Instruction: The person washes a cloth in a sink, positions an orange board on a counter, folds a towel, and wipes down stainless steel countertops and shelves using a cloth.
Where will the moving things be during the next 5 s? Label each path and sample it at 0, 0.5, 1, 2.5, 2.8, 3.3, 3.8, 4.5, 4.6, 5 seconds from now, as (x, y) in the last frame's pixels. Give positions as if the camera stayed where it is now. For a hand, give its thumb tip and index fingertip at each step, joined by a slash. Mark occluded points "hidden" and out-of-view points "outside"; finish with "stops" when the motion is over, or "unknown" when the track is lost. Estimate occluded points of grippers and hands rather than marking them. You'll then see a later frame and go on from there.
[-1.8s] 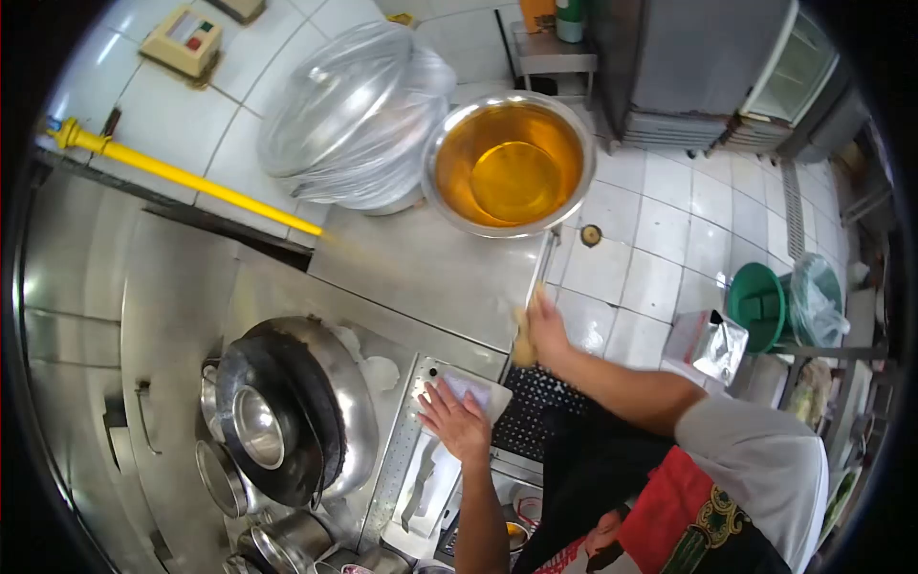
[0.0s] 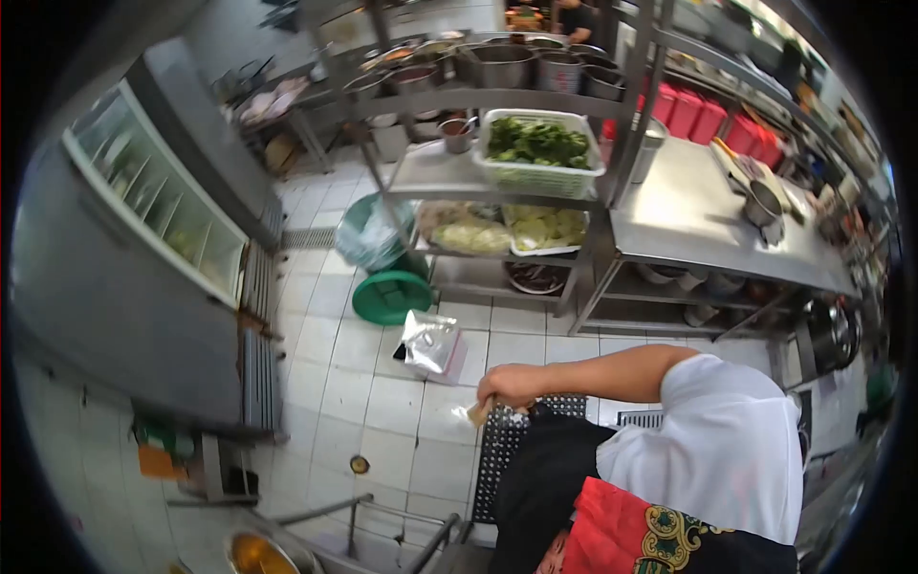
yellow cloth: hidden (556, 317) (547, 338) hidden hidden (342, 204) (342, 111) (338, 65) (336, 72) (332, 72)

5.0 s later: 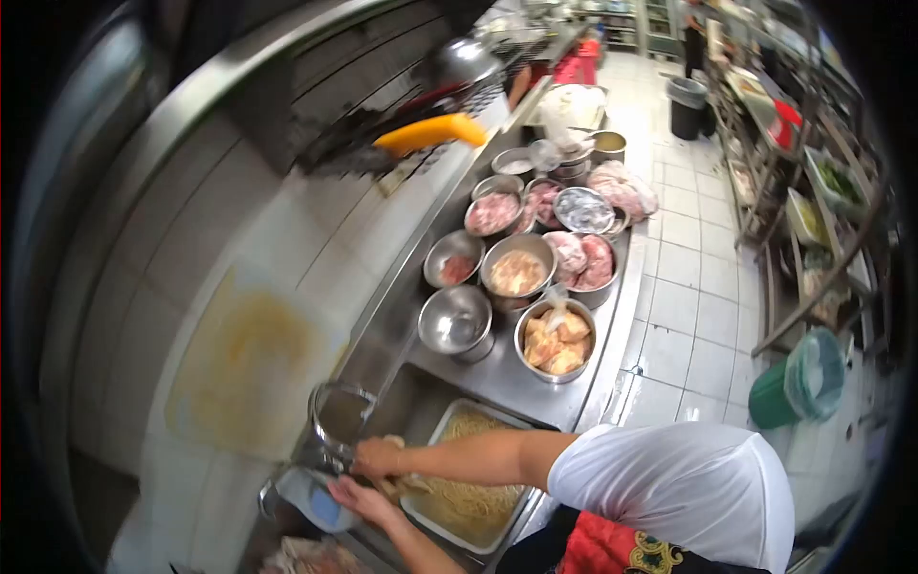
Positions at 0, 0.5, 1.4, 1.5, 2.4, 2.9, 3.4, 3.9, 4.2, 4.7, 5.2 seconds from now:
yellow cloth: (397, 474) (408, 444) (392, 493) (393, 488) (377, 471) (396, 471) (417, 479) (430, 467) (424, 459) (409, 407) (393, 398)
left hand: (340, 479)/(331, 478) (375, 427)/(376, 424) (361, 501)/(364, 501) (358, 484)/(351, 479) (414, 463)/(390, 460) (368, 463)/(377, 458) (400, 469)/(406, 458) (421, 455)/(425, 453) (416, 444)/(422, 442) (408, 408)/(402, 405) (407, 390)/(404, 392)
right hand: (359, 470)/(365, 468) (399, 455)/(392, 440) (365, 473)/(361, 473) (366, 479)/(361, 478) (377, 473)/(371, 469) (409, 472)/(404, 463) (391, 458)/(399, 464) (367, 399)/(360, 400) (417, 438)/(393, 440) (411, 402)/(414, 398) (402, 384)/(377, 386)

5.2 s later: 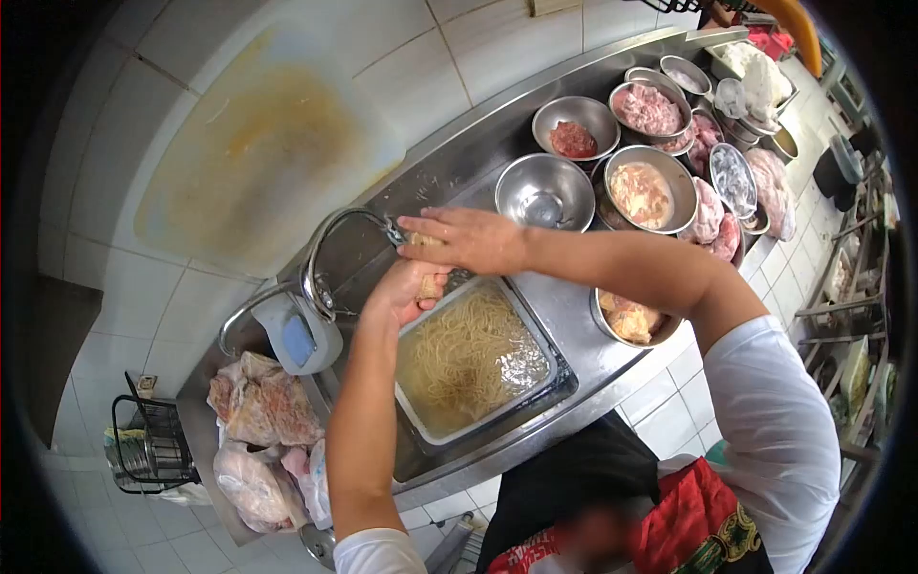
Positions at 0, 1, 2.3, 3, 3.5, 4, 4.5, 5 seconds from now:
yellow cloth: (427, 267) (488, 347) (440, 404) (351, 484) (423, 408) (593, 422) (658, 474) (723, 537)
left hand: (450, 264)/(446, 264) (398, 278)/(399, 291) (434, 386)/(420, 354) (332, 480)/(348, 467) (411, 418)/(431, 414) (625, 471)/(630, 457) (683, 502)/(679, 503) (707, 520)/(703, 523)
right hand: (447, 255)/(414, 245) (483, 363)/(483, 347) (462, 415)/(440, 387) (381, 260)/(377, 264) (546, 391)/(554, 357) outside outside outside

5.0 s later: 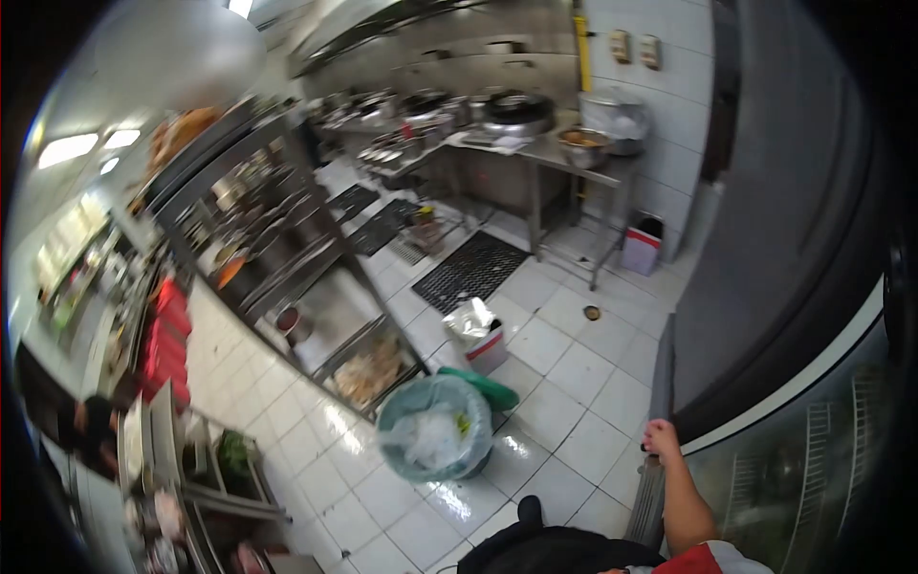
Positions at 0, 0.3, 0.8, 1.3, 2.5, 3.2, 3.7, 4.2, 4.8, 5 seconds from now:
yellow cloth: (453, 507) (502, 424) (573, 308) (559, 256) (298, 199) stops
orange board with green lettering: hidden hidden hidden hidden hidden (784, 276) (784, 276) (784, 276) (783, 275) (789, 220)
left hand: (412, 559)/(413, 565) (524, 401)/(524, 399) (575, 278)/(576, 273) (551, 225)/(553, 226) (443, 235)/(440, 237) (586, 207)/(592, 212) (630, 174)/(632, 180) (651, 189)/(649, 193) (646, 211)/(641, 212) (645, 217)/(640, 218)
right hand: (652, 419)/(648, 419) (630, 358)/(625, 361) (573, 267)/(563, 278) (639, 292)/(648, 290) (593, 257)/(595, 262) (631, 309)/(631, 313) (670, 241)/(672, 243) (772, 246)/(773, 249) (800, 270)/(800, 272) (802, 216)/(803, 217)

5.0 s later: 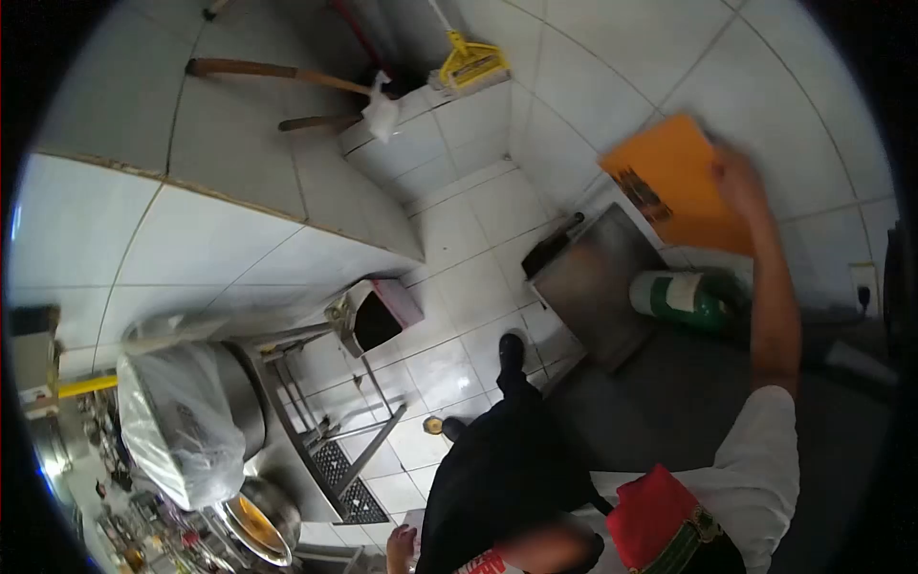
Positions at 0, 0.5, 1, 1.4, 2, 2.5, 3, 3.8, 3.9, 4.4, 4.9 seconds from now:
orange board with green lettering: (680, 187) (529, 193) (211, 461) (220, 553) (207, 508) (211, 447) (221, 439) (224, 432) (221, 429) (218, 425) (228, 414)
large lidded pot wrapped in plastic: (191, 419) (191, 419) (191, 419) (191, 419) (191, 419) (191, 419) (179, 429) (171, 442) (169, 442) (168, 457) (155, 485)
left hand: (416, 529)/(410, 522) (377, 522)/(369, 510) outside outside (231, 548)/(225, 540) (223, 487)/(221, 479) (230, 480)/(231, 473) (233, 477)/(232, 471) (231, 474)/(230, 468) (235, 475)/(243, 476) (212, 449)/(209, 442)
right hand: (718, 166)/(719, 160) (690, 230)/(679, 202) (335, 555)/(314, 527) outside outside (235, 555)/(226, 546) (161, 466)/(160, 458) (157, 456)/(155, 449) (155, 454)/(153, 447) (157, 458)/(155, 447) (155, 484)/(148, 470)

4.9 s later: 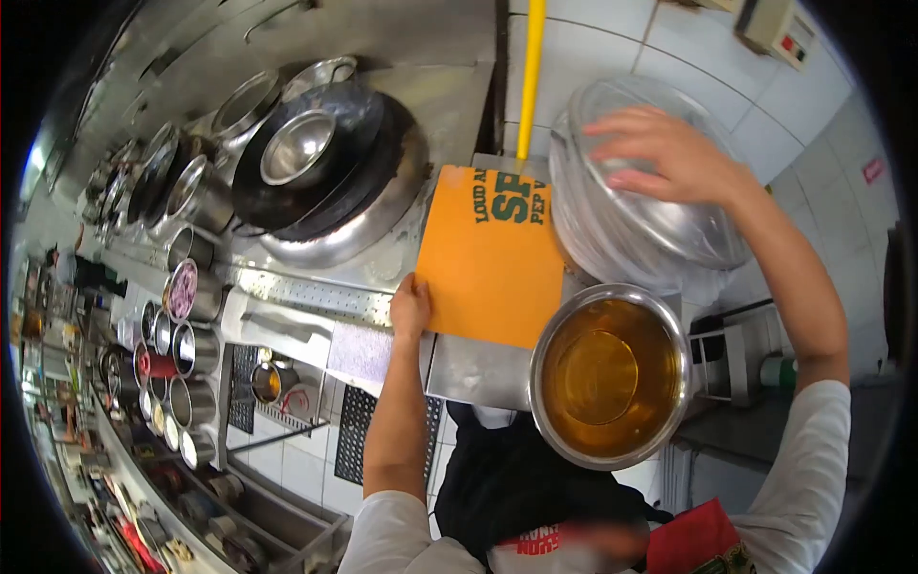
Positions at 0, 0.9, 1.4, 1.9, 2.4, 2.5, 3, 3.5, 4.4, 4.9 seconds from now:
orange board with green lettering: (492, 257) (495, 254) (497, 254) (496, 253) (499, 253) (499, 254) (499, 247) (500, 240) (496, 256) (497, 256)
large lidded pot wrapped in plastic: (648, 184) (659, 186) (659, 191) (676, 192) (655, 188) (655, 188) (654, 187) (650, 183) stops
left hand: (423, 284)/(412, 274) (425, 278)/(415, 271) (429, 276)/(417, 269) (431, 270)/(418, 278) (434, 270)/(420, 279) (434, 269)/(421, 278) (435, 263)/(420, 271) (437, 254)/(423, 260) (429, 273)/(416, 279) (429, 273)/(416, 279)
right hand: (612, 184)/(606, 158) (548, 150)/(585, 141) (585, 155)/(597, 145) (759, 297)/(756, 288) (562, 133)/(574, 127) (550, 141)/(572, 136) (547, 138)/(589, 131) stops

